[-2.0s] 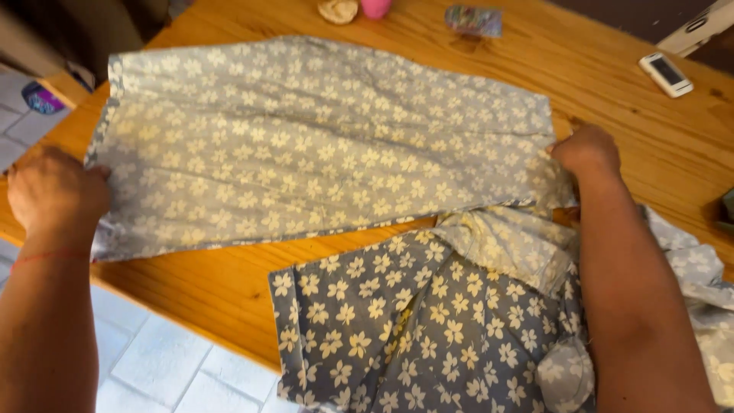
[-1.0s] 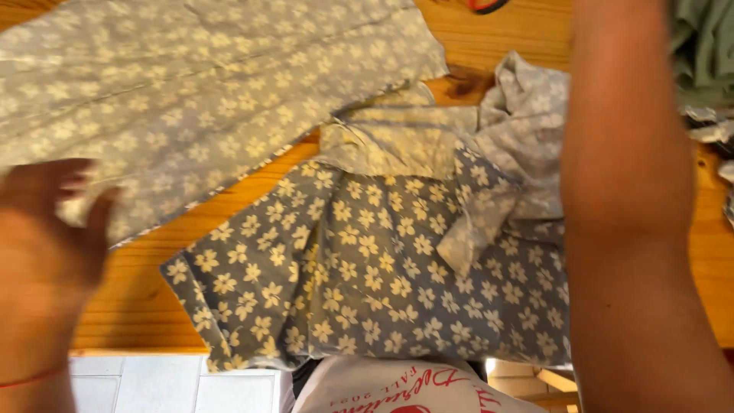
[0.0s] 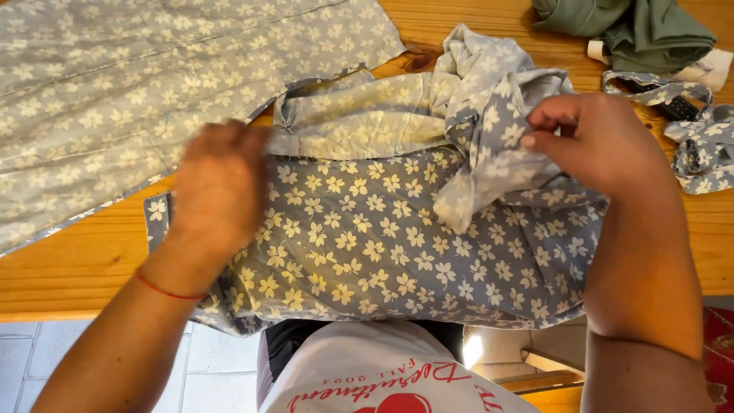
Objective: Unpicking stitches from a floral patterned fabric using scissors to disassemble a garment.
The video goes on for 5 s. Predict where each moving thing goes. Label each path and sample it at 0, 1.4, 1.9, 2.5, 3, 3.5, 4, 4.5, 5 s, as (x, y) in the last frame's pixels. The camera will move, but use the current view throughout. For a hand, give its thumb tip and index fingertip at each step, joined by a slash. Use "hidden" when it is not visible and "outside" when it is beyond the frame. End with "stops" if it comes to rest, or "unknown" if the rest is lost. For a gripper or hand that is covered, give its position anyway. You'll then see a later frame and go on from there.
red and black scissors: hidden (535, 195) (525, 203) (514, 206) (576, 207) (509, 188) (509, 188) (478, 178) hidden
left hand: (258, 156)/(268, 139) (422, 215)/(418, 189) (410, 197)/(406, 201) (414, 224)/(402, 227) (304, 202)/(300, 174) (361, 171)/(363, 174) (341, 163)/(342, 167) (341, 171)/(346, 179) (401, 173)/(403, 164)
right hand: (527, 140)/(530, 146) (445, 187)/(440, 192) (429, 202)/(430, 203) (426, 221)/(420, 220) (470, 197)/(471, 180) (422, 173)/(412, 170) (389, 190)/(405, 156) (393, 172)/(399, 177) (429, 185)/(424, 172)

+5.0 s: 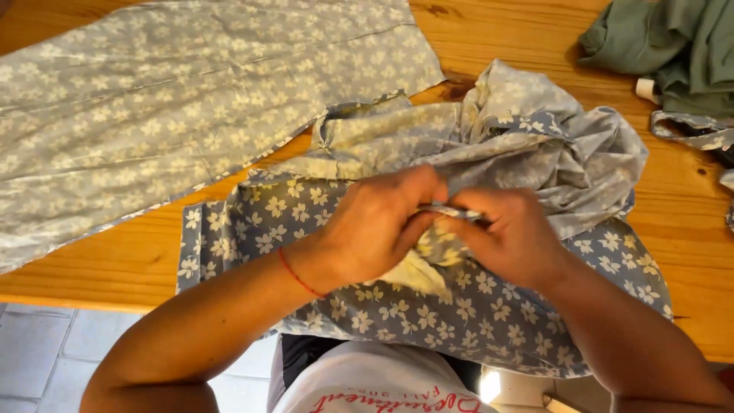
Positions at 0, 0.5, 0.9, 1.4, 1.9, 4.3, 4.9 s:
blue floral garment: (436, 224) (448, 232) (445, 226) (415, 214) (415, 224) (436, 210) (408, 138)
left hand: (431, 207)/(434, 199) (394, 196)/(413, 153) (364, 140)/(370, 130) (260, 90)/(273, 80) (320, 150)/(323, 111) (325, 129)/(309, 123) outside

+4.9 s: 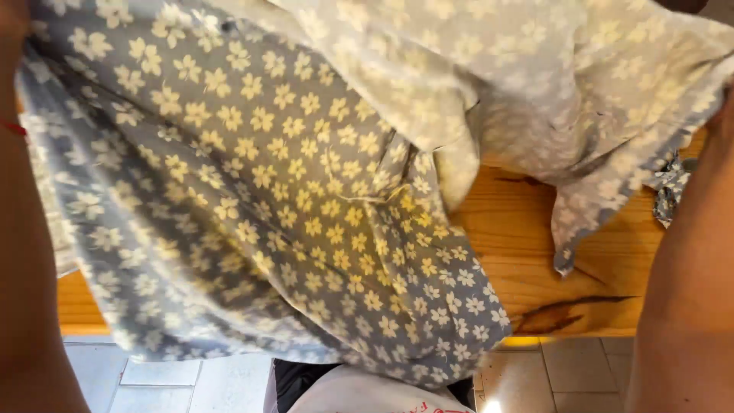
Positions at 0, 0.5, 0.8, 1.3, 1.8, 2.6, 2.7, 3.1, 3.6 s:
blue floral garment: (356, 172) (343, 211) (334, 239) (354, 205) (358, 243) (349, 219) (319, 190) (331, 196) (344, 193)
red and black scissors: hidden hidden (394, 154) (508, 118) (417, 159) (526, 172) (539, 174) hidden hidden
right hand: (724, 32)/(728, 26) (526, 79)/(537, 58) (361, 84)/(357, 74) (517, 19)/(514, 14) (353, 128)/(351, 61) unknown

